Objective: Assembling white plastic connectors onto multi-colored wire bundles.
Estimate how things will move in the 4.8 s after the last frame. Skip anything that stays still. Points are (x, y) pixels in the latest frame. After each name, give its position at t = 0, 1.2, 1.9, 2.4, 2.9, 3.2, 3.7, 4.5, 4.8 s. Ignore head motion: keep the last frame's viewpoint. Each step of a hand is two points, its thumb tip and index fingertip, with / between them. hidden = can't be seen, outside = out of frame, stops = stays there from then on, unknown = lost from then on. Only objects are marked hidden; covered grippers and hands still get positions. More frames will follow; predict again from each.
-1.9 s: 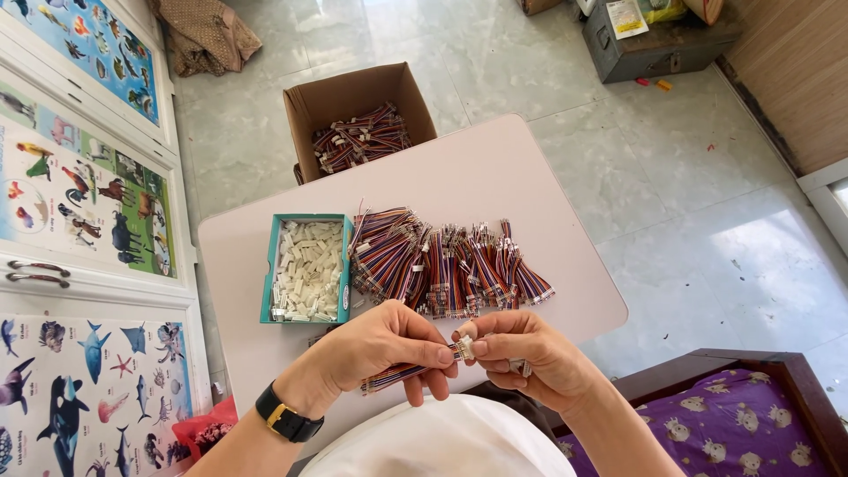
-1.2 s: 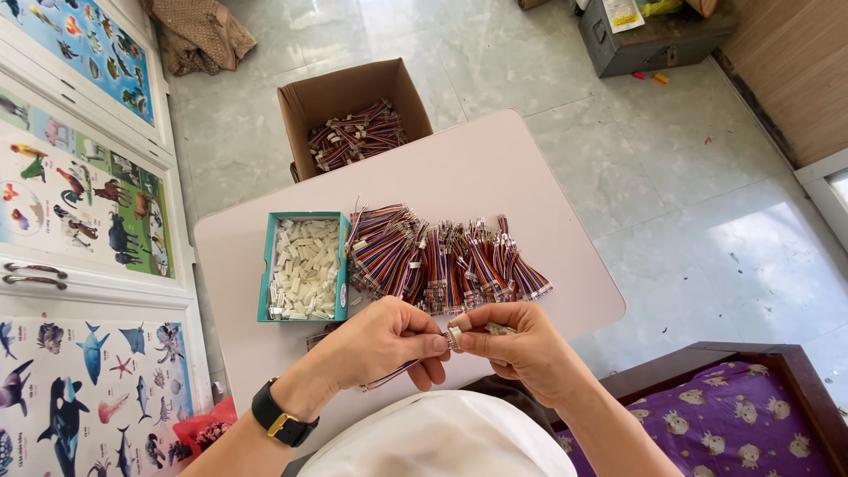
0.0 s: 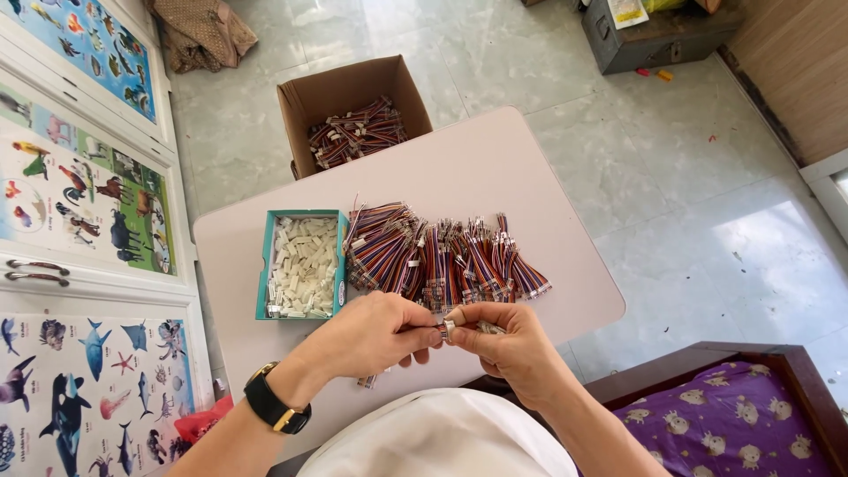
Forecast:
multi-colored wire bundle: hidden (482, 266) (439, 285) (451, 334) (444, 337) (434, 338) (427, 359) (415, 359) (411, 368)
handful of white plastic connectors: (490, 327) (519, 331) (498, 318) (513, 294) (517, 293) (514, 302) (493, 340) (488, 351) (486, 353)
left hand: (432, 341)/(431, 355) (461, 308)/(462, 324) (438, 268)/(453, 260) (465, 312)/(479, 312) (468, 310)/(480, 318) (459, 310)/(471, 305) (450, 334)/(466, 332) (440, 336)/(454, 335) (448, 353)/(457, 358)
right hand: (454, 337)/(451, 328) (502, 279)/(498, 281) (456, 315)/(460, 322) (469, 287)/(456, 296) (473, 286)/(463, 287) (473, 291)/(471, 298) (477, 310)/(455, 287) (466, 334)/(457, 323) (457, 334)/(446, 325)

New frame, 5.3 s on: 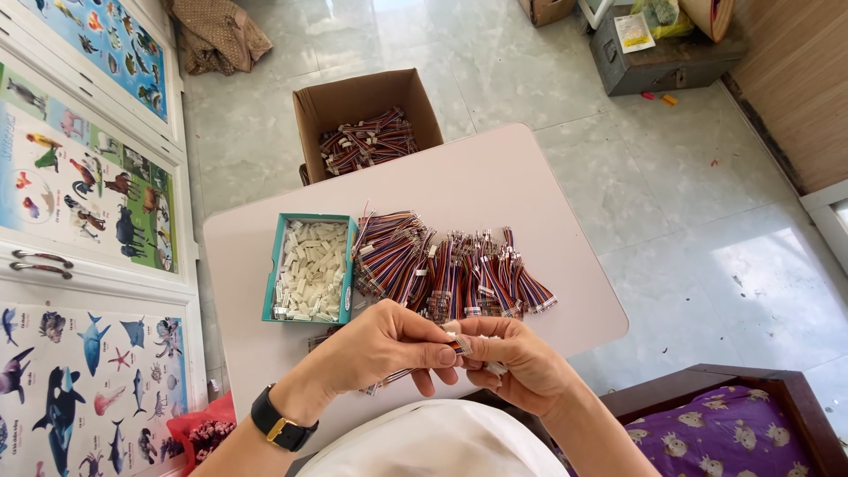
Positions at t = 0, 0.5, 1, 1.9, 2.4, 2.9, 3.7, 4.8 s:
multi-colored wire bundle: (408, 368) (404, 364) (404, 362) (404, 363) (405, 365) (418, 344) (428, 340) hidden
handful of white plastic connectors: (496, 366) (503, 363) (504, 361) (502, 336) (504, 344) (497, 334) (491, 337) hidden
white plastic connector: (462, 343) (461, 342) (462, 337) (462, 341) (465, 345) (455, 333) (450, 336) (401, 359)
left hand: (453, 356)/(462, 358) (445, 353)/(450, 364) (445, 348)/(446, 362) (448, 353)/(446, 362) (449, 360)/(452, 365) (450, 349)/(447, 363) (436, 347)/(427, 370) (397, 352)/(402, 347)
right hand: (464, 340)/(447, 334) (473, 344)/(455, 330) (472, 338)/(457, 322) (471, 344)/(464, 331) (474, 345)/(467, 335) (459, 341)/(459, 330) (455, 345)/(453, 332) (528, 308)/(524, 319)

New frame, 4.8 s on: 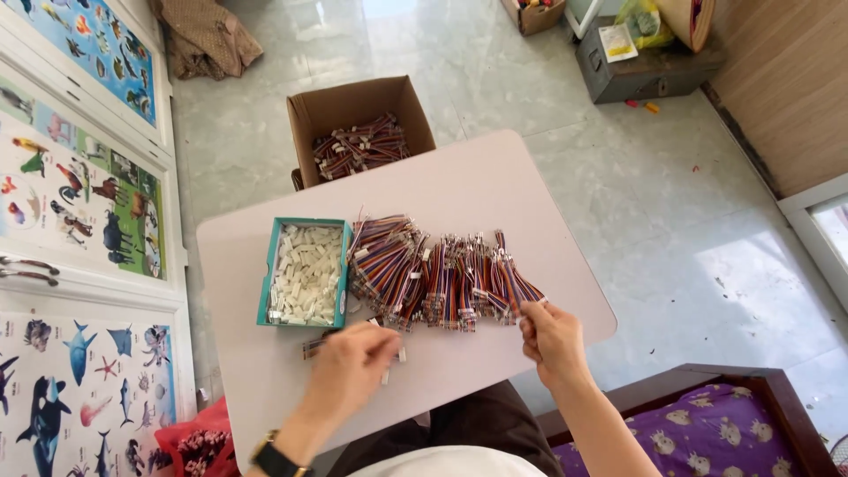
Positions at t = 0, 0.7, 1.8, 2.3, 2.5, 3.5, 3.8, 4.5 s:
multi-colored wire bundle: (510, 282) (495, 319) (523, 306) (542, 356) (527, 354) (480, 358) (473, 340) (476, 326)
handful of white plastic connectors: hidden hidden (568, 339) (575, 315) (579, 301) (549, 349) (553, 335) (554, 326)
left hand: (398, 347)/(402, 343) (503, 298)/(519, 296) (522, 280)/(537, 272) (565, 330)/(576, 334) (544, 322)/(553, 329) (505, 342)/(515, 342) (500, 326)/(507, 335) (495, 321)/(495, 334)
right hand: (524, 305)/(521, 315) (531, 302)/(529, 331) (534, 345)/(533, 348) (551, 298)/(533, 312) (542, 298)/(532, 309) (516, 332)/(495, 322) (513, 322)/(503, 322) (513, 314)/(500, 310)

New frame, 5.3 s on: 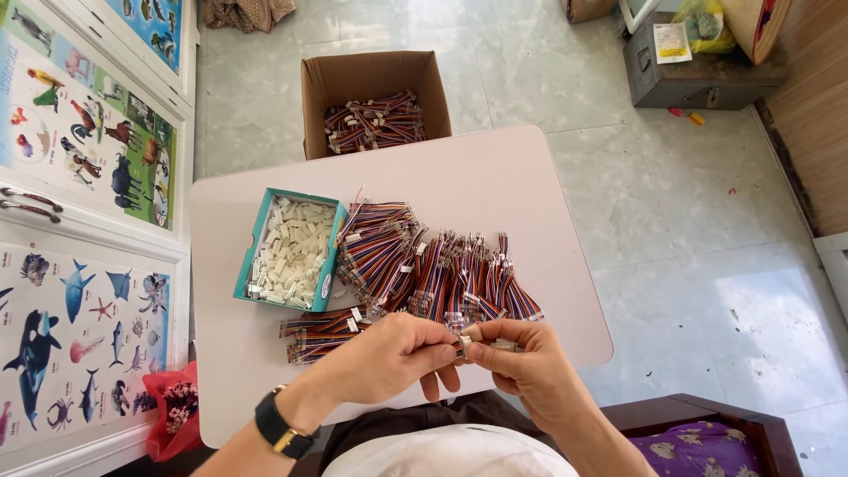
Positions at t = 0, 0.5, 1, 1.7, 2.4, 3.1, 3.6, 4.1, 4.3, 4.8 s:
multi-colored wire bundle: hidden hidden hidden (495, 278) (470, 351) (442, 368) (440, 392) (428, 380) (427, 376) (421, 367)
handful of white plastic connectors: (504, 344) (489, 350) (480, 347) (507, 349) (536, 352) (514, 358) (513, 379) (533, 373) stops
white plastic connector: (465, 344) (451, 350) (444, 344) hidden hidden hidden hidden hidden hidden hidden
white plastic connector: hidden hidden hidden hidden hidden (480, 336) (482, 367) (483, 353) (484, 350) (474, 348)
left hand: (456, 358)/(455, 378) (437, 357)/(431, 377) (432, 355)/(428, 372) (413, 330)/(417, 325) (489, 335)/(508, 335) (465, 358)/(476, 360) (472, 378)/(480, 388) (470, 367)/(475, 381) (468, 361)/(472, 374) (458, 359)/(459, 371)
right hand: (472, 351)/(466, 340) (455, 356)/(452, 346) (448, 352)/(445, 345) (507, 295)/(507, 303) (513, 304)/(486, 307) (499, 334)/(484, 324) (484, 356)/(470, 348) (496, 351)/(478, 341) (497, 349)/(480, 340) (487, 347)/(473, 339)

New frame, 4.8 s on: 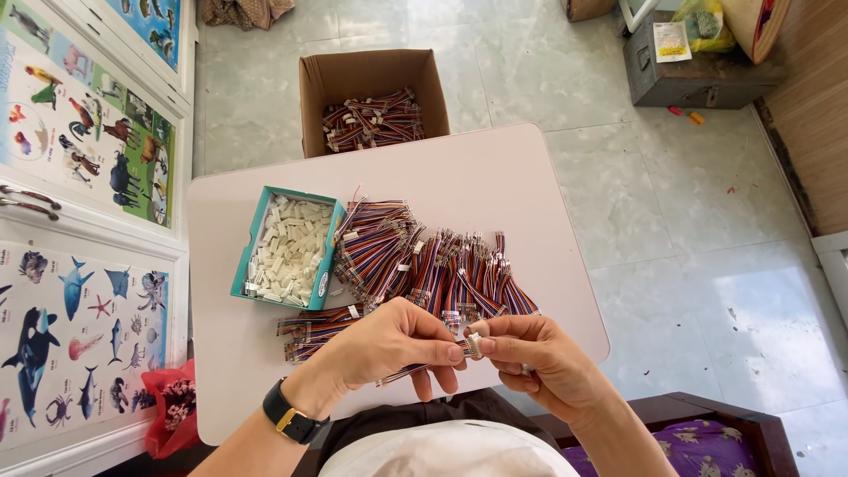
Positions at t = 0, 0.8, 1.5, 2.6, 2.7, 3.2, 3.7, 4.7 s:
multi-colored wire bundle: (421, 364) (427, 329) (337, 331) hidden hidden hidden hidden hidden
multi-colored wire bundle: hidden hidden (486, 304) (446, 337) (443, 345) (432, 342) (422, 366) (440, 351)
handful of white plastic connectors: (526, 370) hidden hidden (513, 331) (518, 330) (495, 334) (487, 342) (493, 358)
white plastic connector: (474, 346) (445, 327) (354, 317) hidden hidden hidden hidden hidden
left hand: (459, 356)/(460, 369) (431, 340)/(424, 362) (342, 332)/(344, 310) (456, 313)/(472, 309) (458, 322)/(471, 321) (450, 315)/(464, 314) (447, 350)/(459, 357) (454, 358)/(464, 357)
right hand: (487, 345)/(473, 336) (451, 336)/(447, 327) (492, 330)/(506, 311) (486, 307)/(461, 296) (493, 310)/(463, 304) (485, 291)/(459, 278) (474, 321)/(460, 305) (472, 359)/(464, 338)

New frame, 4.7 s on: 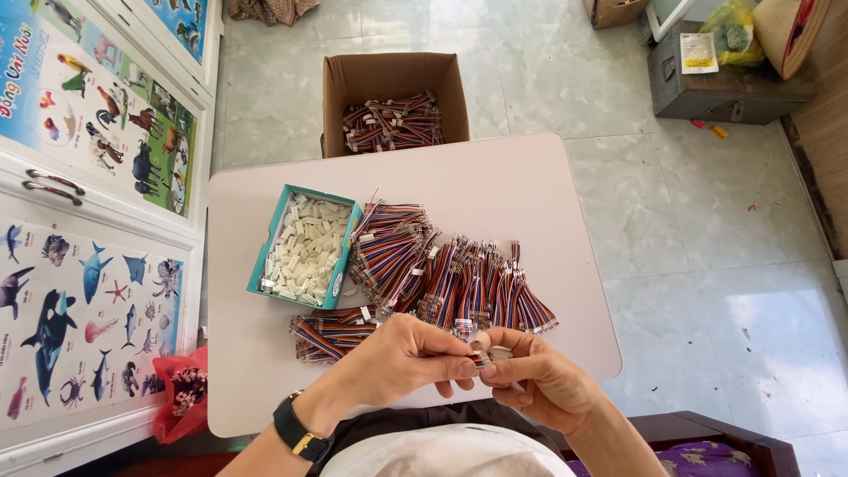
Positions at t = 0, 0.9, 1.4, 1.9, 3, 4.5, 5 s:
multi-colored wire bundle: (457, 362) (439, 367) (452, 354) (454, 337) (398, 336) hidden hidden
bunch of wire bundles with white connectors: (333, 334) (333, 334) (333, 334) (333, 334) (333, 334) (379, 121) (395, 106)
handful of white plastic connectors: (510, 371) (526, 382) (515, 346) (515, 343) hidden hidden hidden
white plastic connector: (484, 358) (477, 358) (474, 354) (477, 339) (422, 334) hidden hidden
left hand: (473, 371)/(482, 370) (466, 366)/(461, 379) (462, 363)/(459, 377) (462, 351)/(453, 370) (402, 343)/(407, 346) (395, 103)/(384, 128) (417, 356)/(378, 337)
right hand: (488, 371)/(481, 348) (490, 360)/(478, 346) (483, 358)/(479, 346) (485, 348)/(482, 336) (482, 330)/(471, 327) unknown

